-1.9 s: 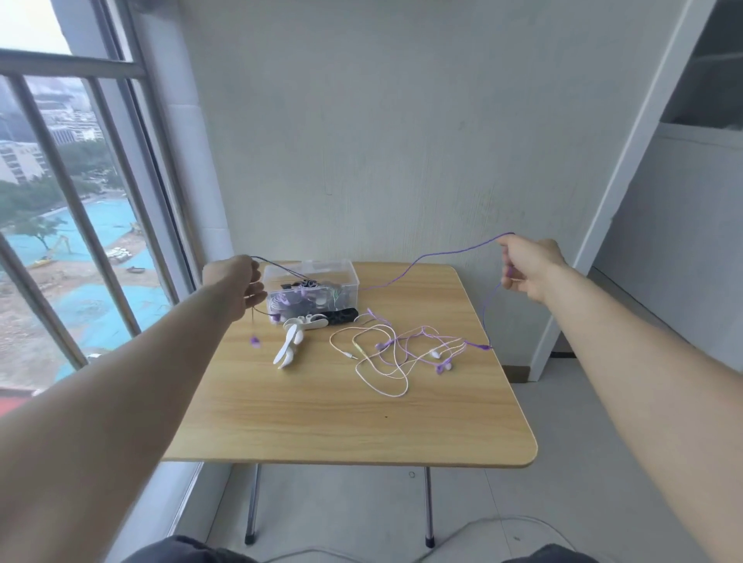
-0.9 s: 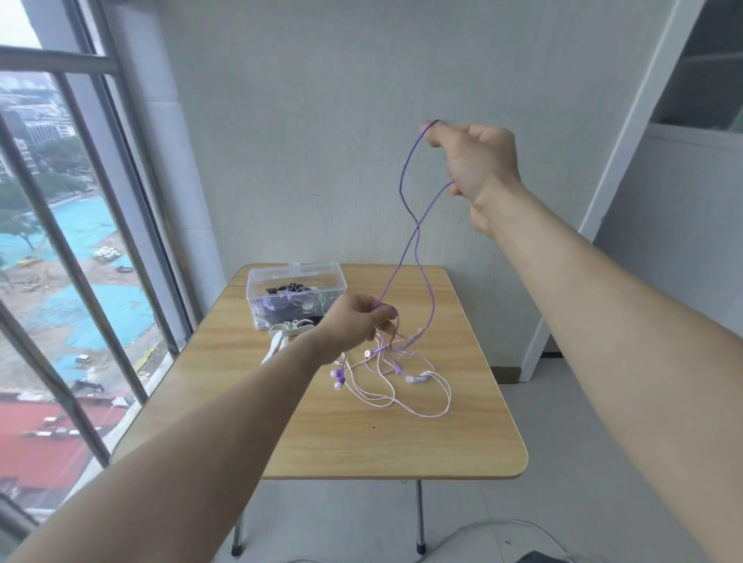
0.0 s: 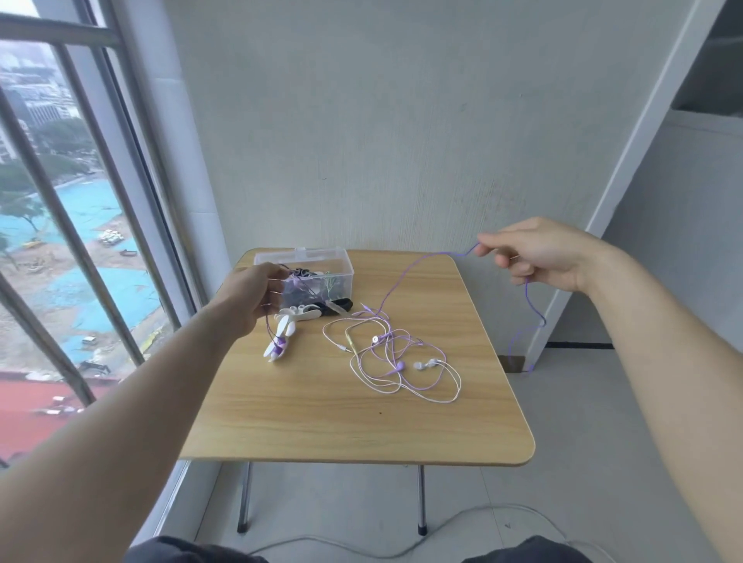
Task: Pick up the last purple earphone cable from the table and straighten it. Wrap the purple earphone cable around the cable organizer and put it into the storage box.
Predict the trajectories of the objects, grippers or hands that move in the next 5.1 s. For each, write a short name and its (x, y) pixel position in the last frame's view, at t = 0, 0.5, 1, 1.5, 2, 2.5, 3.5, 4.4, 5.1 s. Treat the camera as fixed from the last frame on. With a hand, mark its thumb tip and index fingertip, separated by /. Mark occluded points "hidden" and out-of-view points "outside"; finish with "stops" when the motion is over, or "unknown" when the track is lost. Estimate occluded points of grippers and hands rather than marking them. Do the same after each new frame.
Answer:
dark purple earphone cable: (401, 279) (387, 388) (420, 337) (411, 337) (395, 344) (365, 354) (363, 340) (357, 358) (356, 372)
left hand: (280, 276)/(289, 280) (342, 365)/(345, 372) (348, 316)/(353, 324) (422, 374)/(429, 392) (348, 342)/(336, 355) (331, 343)/(341, 347) (336, 315)/(347, 310) (353, 319)/(359, 320) (354, 371)/(369, 378)
right hand: (479, 240)/(476, 257) (396, 398)/(397, 406) (414, 306)/(409, 316) (411, 308)/(400, 310) (481, 329)/(472, 330) (478, 358)/(479, 364) (389, 337)/(381, 355) (364, 372)/(368, 382) (362, 351)/(369, 359)

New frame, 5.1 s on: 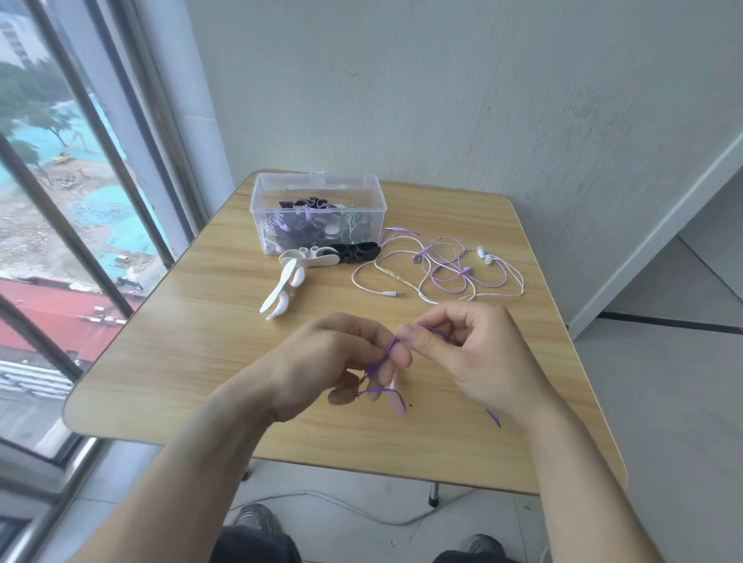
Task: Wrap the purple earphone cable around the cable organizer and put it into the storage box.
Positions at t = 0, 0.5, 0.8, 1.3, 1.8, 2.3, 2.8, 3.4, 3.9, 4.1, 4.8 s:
dark purple earphone cable: (385, 358) (388, 300) (371, 332) (403, 353) (389, 334) (396, 333) (405, 333) (368, 345) (400, 335) (387, 316) (354, 286)
left hand: (385, 357)/(405, 369) (346, 282)/(358, 278) (375, 292)/(388, 285) (403, 335)/(397, 347) (387, 279)/(407, 292) (372, 329)/(396, 337) (392, 311)/(389, 322) (373, 296)/(386, 303) (394, 314)/(382, 335) (389, 284)/(346, 307) (360, 290)/(372, 288)
right hand: (398, 327)/(407, 339) (404, 312)/(404, 344) (369, 348)/(373, 368) (402, 322)/(410, 336) (398, 324)/(397, 351) (389, 336)/(391, 353) (428, 301)/(428, 323) (364, 349)/(370, 365) (410, 302)/(412, 321) (426, 284)/(412, 312) (371, 351)/(368, 371)

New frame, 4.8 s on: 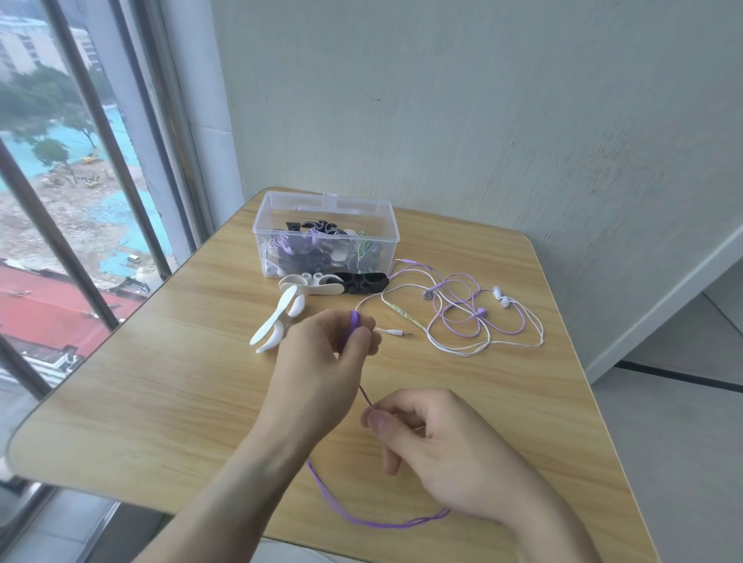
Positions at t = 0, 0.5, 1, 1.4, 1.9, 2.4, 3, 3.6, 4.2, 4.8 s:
dark purple earphone cable: (356, 327) (406, 397) (378, 362) (382, 329) (432, 403) (409, 361) (415, 362) (414, 385) (394, 357) (375, 373)
left hand: (363, 331)/(376, 330) (408, 348)/(378, 398) (383, 304)/(399, 350) (386, 343)/(404, 332) (440, 403)/(432, 432) (395, 323)/(384, 358) (424, 376)/(415, 390) (405, 344)/(376, 370) (392, 332)/(405, 365) (372, 357)/(366, 389)
right hand: (370, 408)/(364, 431) (437, 352)/(427, 355) (419, 362)/(407, 393) (387, 402)/(383, 429) (422, 409)/(426, 433) (456, 361)/(446, 385) (415, 396)/(425, 433) (432, 374)/(428, 379) (412, 363)/(395, 370) (371, 371)/(373, 386)

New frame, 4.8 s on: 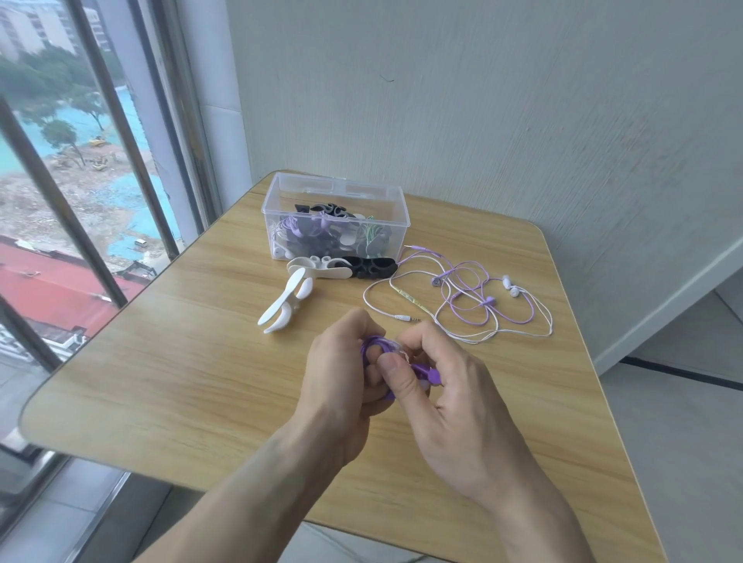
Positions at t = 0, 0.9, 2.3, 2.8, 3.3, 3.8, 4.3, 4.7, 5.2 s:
dark purple earphone cable: (383, 354) (387, 374) (438, 343) (440, 348) (439, 350) (428, 365) (420, 381) (414, 369) (439, 349)
white cable organizer: (286, 301) (286, 301) (405, 337) (406, 363) (391, 365) (401, 343) (409, 348) (424, 345) (429, 340)
left hand: (380, 340)/(374, 369) (376, 363)/(369, 369) (407, 376)/(401, 330) (433, 354)/(434, 339) (407, 352)/(435, 349) (422, 348)/(410, 349) (444, 361)/(424, 355) (459, 353)/(446, 349) (448, 345)/(443, 326)
right hand: (380, 352)/(381, 367) (384, 376)/(373, 373) (452, 329)/(418, 343) (450, 330)/(425, 355) (451, 330)/(421, 345) (436, 334)/(430, 373) (422, 355)/(431, 393) (403, 382)/(390, 384) (424, 342)/(426, 343)

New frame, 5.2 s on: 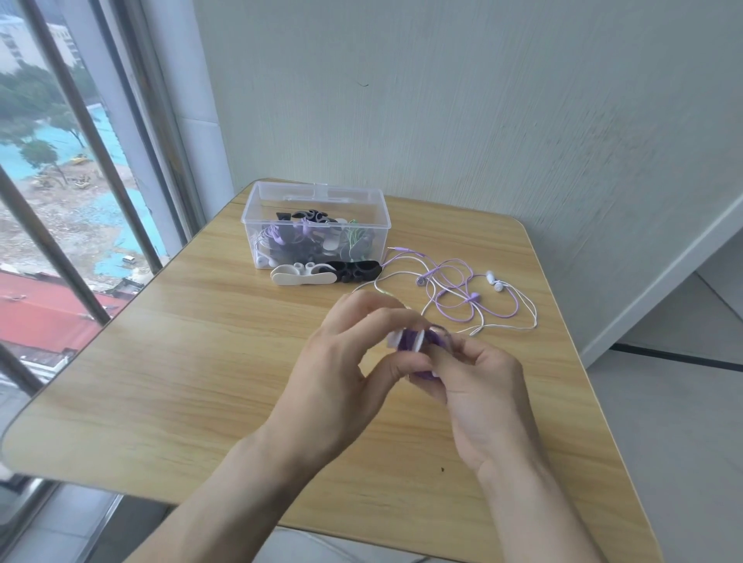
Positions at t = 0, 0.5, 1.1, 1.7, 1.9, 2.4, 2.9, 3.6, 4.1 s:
dark purple earphone cable: (423, 348) (420, 362) (401, 350) (389, 353) (390, 363) (379, 370) (392, 359) (389, 328) (384, 329)
white cable organizer: (410, 340) (405, 343) (387, 332) (376, 343) (371, 353) (370, 361) (385, 352) (378, 328) (381, 324)
left hand: (429, 344)/(423, 325) (388, 354)/(407, 329) (375, 343)/(398, 315) (378, 348)/(396, 334) (379, 361)/(392, 354) (395, 369)/(380, 377) (396, 357)/(389, 352) (391, 326)/(381, 340) (379, 326)/(391, 333)
right hand: (408, 343)/(411, 343) (406, 363)/(423, 329) (389, 350)/(399, 325) (385, 368)/(385, 348) (379, 379)/(382, 354) (394, 362)/(380, 343) (397, 373)/(388, 348) (391, 346)/(408, 306) (397, 331)/(414, 296)

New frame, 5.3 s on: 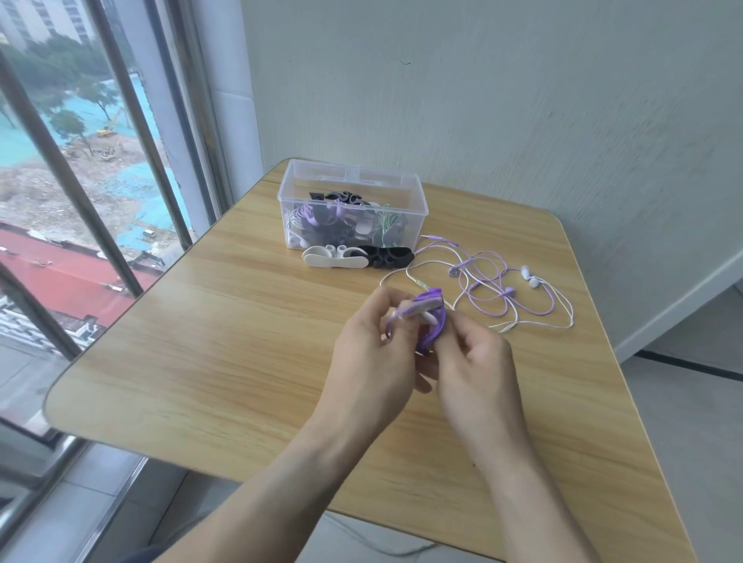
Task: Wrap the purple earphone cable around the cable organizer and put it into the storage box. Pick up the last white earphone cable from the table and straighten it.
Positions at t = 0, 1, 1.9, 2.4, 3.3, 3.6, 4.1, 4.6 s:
dark purple earphone cable: (427, 320) (418, 326) (409, 354) (378, 304) (382, 206) stops
white earphone cable: (470, 295) (470, 295) (470, 295) (470, 295) (470, 295) (470, 295) (466, 337) (447, 388)
light lavender earphone cable: (489, 281) (489, 281) (489, 281) (489, 281) (489, 281) (489, 281) (477, 305) (456, 343)
white cable organizer: (416, 309) (414, 306) (416, 338) (380, 293) (375, 212) stops
left hand: (414, 313)/(430, 321) (400, 296)/(404, 283) (429, 314)/(423, 360) (342, 263)/(353, 272) (348, 271)/(353, 288) (378, 287)/(374, 307) (419, 331)/(417, 332) (418, 373)/(410, 356)
right hand: (431, 318)/(400, 327) (421, 322)/(433, 292) (423, 351)/(419, 311) (375, 310)/(398, 297) (402, 143)/(402, 177) (420, 285)/(434, 274) (479, 358)/(463, 343) (481, 373)/(489, 336)

